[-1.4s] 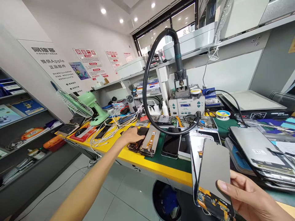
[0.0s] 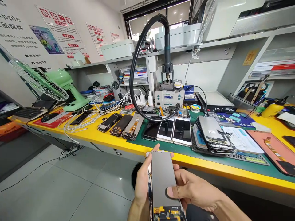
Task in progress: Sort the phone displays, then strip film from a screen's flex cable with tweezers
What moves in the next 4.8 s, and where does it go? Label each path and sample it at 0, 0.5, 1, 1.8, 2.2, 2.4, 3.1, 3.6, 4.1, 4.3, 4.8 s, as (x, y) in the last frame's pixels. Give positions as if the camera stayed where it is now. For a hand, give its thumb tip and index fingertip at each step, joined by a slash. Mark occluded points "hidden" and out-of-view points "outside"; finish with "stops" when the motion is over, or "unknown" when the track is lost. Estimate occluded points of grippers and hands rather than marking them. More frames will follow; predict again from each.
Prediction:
bunch of grey and white phone displays with orange flex cables: (163, 185) (154, 181) (158, 179) (157, 173) (160, 173) (164, 179) (170, 132) (170, 128) (172, 127) (177, 128) (173, 128)
left hand: (152, 151)/(156, 144) (143, 156)/(140, 149) (146, 157)/(141, 147) (144, 152)/(142, 145) (153, 155)/(146, 143) (160, 158)/(152, 141) (182, 134)/(170, 129) (181, 127)/(175, 122) (184, 128)/(177, 123) (198, 123)/(188, 122) (213, 133)/(205, 140)
right hand: (166, 193)/(160, 193) (165, 179)/(161, 186) unknown

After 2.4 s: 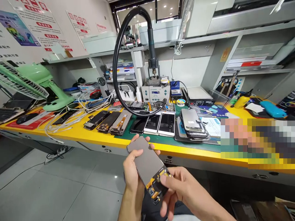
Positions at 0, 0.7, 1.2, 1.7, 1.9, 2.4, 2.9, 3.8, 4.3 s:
bunch of grey and white phone displays with orange flex cables: (148, 167) (156, 125) (157, 122) (160, 121) (164, 121) (160, 122) stops
stack of silver-backed black phone displays: (193, 123) (193, 123) (193, 123) (193, 123) (193, 123) (194, 124) (194, 125) (203, 131) (197, 139)
left hand: (143, 148)/(137, 134) (165, 126)/(155, 122) (166, 120)/(161, 116) (168, 121)/(163, 117) (179, 115)/(172, 115) (192, 123)/(186, 130) (191, 125)/(183, 125) (188, 127)/(189, 130) (163, 115)/(180, 115)
right hand: (160, 174)/(158, 188) (152, 134)/(149, 137) (150, 135)/(148, 139) (176, 162)/(172, 164) (214, 146)/(205, 147) (205, 137)/(200, 133) (205, 128)/(197, 131) (203, 134)/(201, 136) (204, 138)/(206, 142)

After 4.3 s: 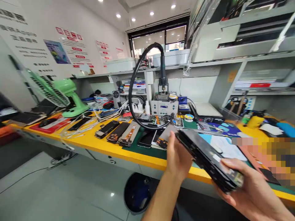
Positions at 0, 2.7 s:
stack of silver-backed black phone displays: (208, 160) (244, 197)
left hand: (173, 131)/(190, 132) (219, 146)/(218, 146)

